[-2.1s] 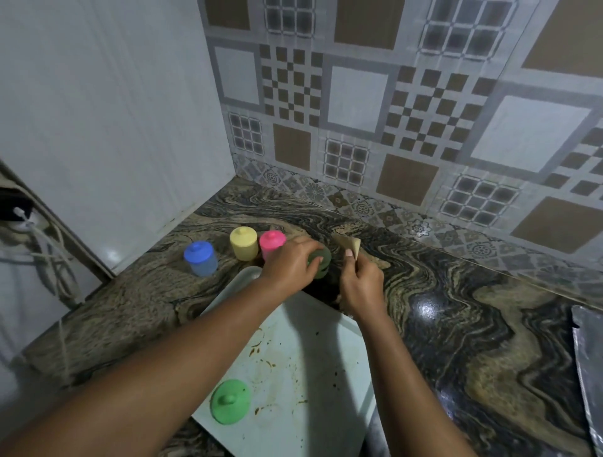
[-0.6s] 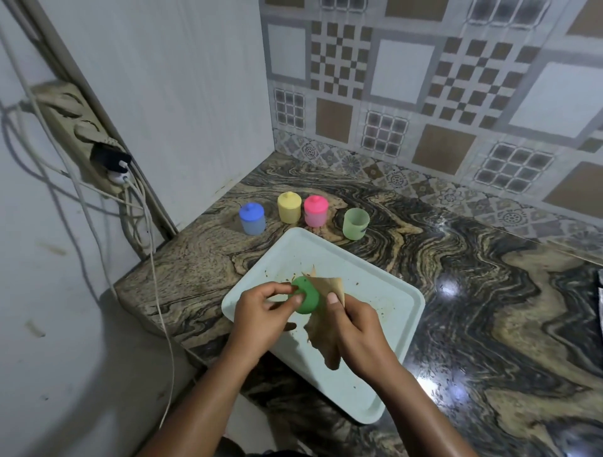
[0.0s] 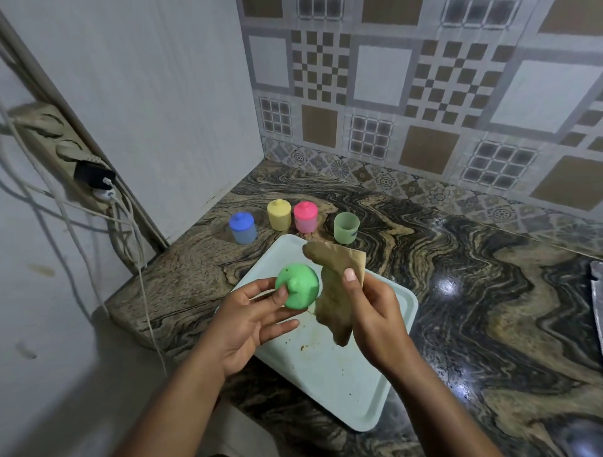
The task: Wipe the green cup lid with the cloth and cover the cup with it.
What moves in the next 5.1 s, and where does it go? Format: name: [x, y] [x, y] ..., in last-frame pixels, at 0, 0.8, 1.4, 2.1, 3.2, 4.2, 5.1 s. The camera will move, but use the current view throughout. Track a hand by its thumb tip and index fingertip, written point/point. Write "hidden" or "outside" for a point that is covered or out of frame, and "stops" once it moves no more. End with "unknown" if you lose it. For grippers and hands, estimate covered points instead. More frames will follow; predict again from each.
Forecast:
green cup lid: [298, 285] [303, 281] [297, 273] [298, 279] [298, 283] [304, 285] [290, 271]
tan wiping cloth: [334, 283] [327, 265] [331, 282] [350, 262] [335, 257] [326, 265] [309, 280]
left hand: [288, 291]/[289, 282] [291, 286]/[297, 277] [297, 287]/[279, 252] [285, 291]/[281, 267] [289, 298]/[282, 263] [295, 301]/[290, 261] [296, 297]/[286, 256]
right hand: [348, 265]/[324, 282] [337, 278]/[325, 251] [338, 284]/[317, 292] [351, 274]/[335, 285] [338, 276]/[332, 249] [340, 288]/[327, 259] [319, 312]/[310, 271]

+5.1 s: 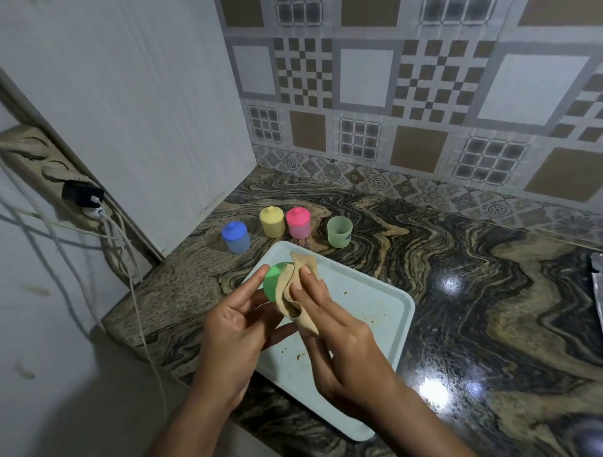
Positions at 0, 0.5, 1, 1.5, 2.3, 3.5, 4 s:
green cup lid: [275, 282] [283, 286] [276, 279] [276, 275] [284, 283] [283, 285] [291, 292]
tan wiping cloth: [294, 290] [331, 283] [307, 287] [296, 281] [324, 285] [318, 298] [330, 270]
left hand: [282, 308]/[271, 266] [271, 308]/[268, 268] [275, 295]/[267, 264] [273, 297]/[272, 263] [272, 299]/[264, 267] stops
right hand: [305, 323]/[295, 282] [334, 289]/[326, 307] [317, 309]/[303, 277] [317, 302]/[298, 277] [329, 303]/[321, 270] [324, 307]/[309, 286] [335, 291]/[321, 270]

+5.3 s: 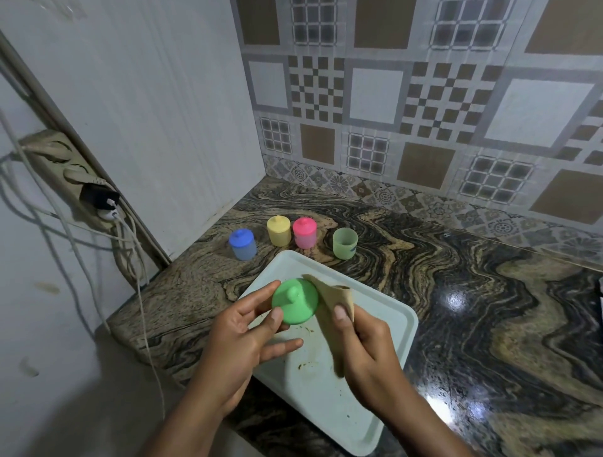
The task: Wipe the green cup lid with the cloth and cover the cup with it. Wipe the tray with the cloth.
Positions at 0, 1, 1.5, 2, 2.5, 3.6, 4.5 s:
green cup lid: [296, 301] [324, 281] [349, 229] [350, 236] stops
tan wiping cloth: [334, 302] [344, 276] [370, 234] [374, 236] [377, 240] [377, 238] [320, 295]
left hand: [282, 312]/[282, 283] [320, 276]/[318, 266] [346, 222]/[344, 216] [348, 228]/[345, 222] [344, 234]/[345, 223] [347, 245]/[347, 219] [302, 283]/[298, 276]
right hand: [338, 306]/[326, 329] [346, 297]/[346, 269] [368, 247]/[371, 231] [374, 245]/[377, 236] [373, 247]/[377, 238] [383, 242]/[378, 232] [329, 267]/[314, 279]

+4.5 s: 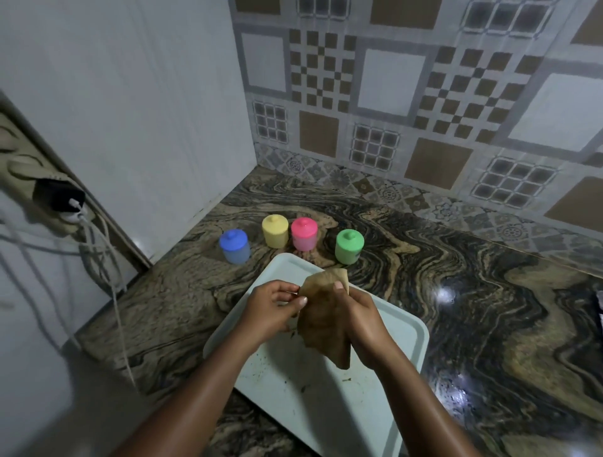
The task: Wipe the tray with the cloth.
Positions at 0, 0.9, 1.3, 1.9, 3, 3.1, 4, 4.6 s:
tan wiping cloth: [325, 314] [287, 261] [289, 281] [291, 281] [239, 365] [238, 369] [315, 311] [318, 294]
left hand: [304, 299]/[299, 290] [225, 373]/[226, 312] [219, 371]/[227, 314] [219, 366]/[225, 313] [199, 372]/[219, 314] [198, 373]/[220, 316] [225, 384]/[223, 315] [235, 378]/[232, 308]
right hand: [336, 282]/[319, 296] [284, 270]/[289, 256] [270, 284]/[279, 265] [270, 285]/[279, 265] [213, 374]/[210, 354] [213, 376]/[213, 357] [327, 282]/[331, 291] [299, 309]/[319, 283]

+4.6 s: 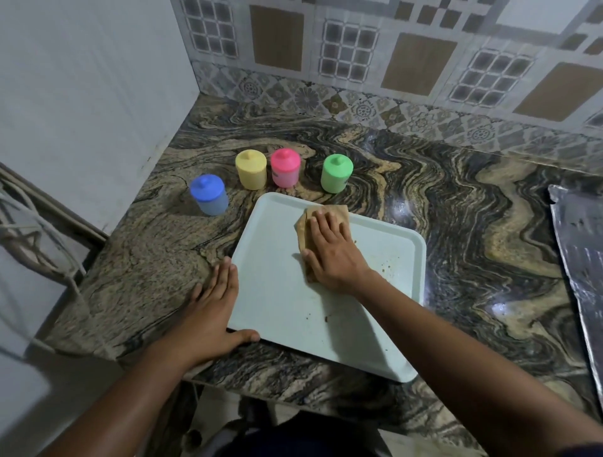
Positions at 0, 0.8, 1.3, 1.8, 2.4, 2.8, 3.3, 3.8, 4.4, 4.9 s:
tan wiping cloth: [318, 229] [313, 249] [301, 342] [387, 275] [365, 225] [355, 243] [339, 335] [358, 343] [428, 228] [381, 236]
left hand: [263, 330]/[231, 263] [278, 342]/[237, 274] [278, 344]/[235, 275] [279, 341]/[237, 273] [284, 345]/[239, 275] [287, 344]/[238, 276] [288, 344]/[239, 276] [289, 348]/[237, 278] [290, 343]/[238, 275] [288, 341]/[237, 273]
right hand: [304, 248]/[315, 218] [313, 260]/[309, 237] [307, 366]/[292, 346] [401, 257]/[386, 279] [358, 243]/[353, 225] [358, 259]/[348, 243] [347, 357]/[329, 339] [374, 335]/[359, 356] [436, 212]/[428, 234] [381, 252]/[378, 231]

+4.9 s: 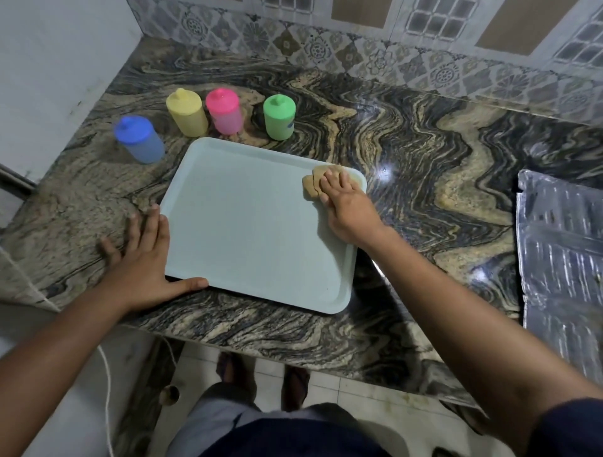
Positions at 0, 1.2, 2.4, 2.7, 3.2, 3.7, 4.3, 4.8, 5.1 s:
tan wiping cloth: [326, 181] [293, 303] [343, 204] [335, 259] [315, 302] [256, 225] [187, 180] [171, 250] [230, 267]
left hand: [210, 281]/[168, 217] [213, 285]/[170, 221] [213, 279]/[168, 221] [213, 279]/[168, 221] [214, 281]/[169, 221] [183, 271]/[148, 218] [174, 272]/[153, 219] [165, 275]/[148, 220] [174, 270]/[145, 220]
right hand: [324, 198]/[324, 178] [314, 300]/[311, 322] [342, 219]/[343, 203] [340, 287]/[336, 259] [330, 307]/[338, 335] [265, 200]/[253, 236] [182, 202]/[186, 177] [169, 271]/[163, 257] [236, 286]/[228, 269]

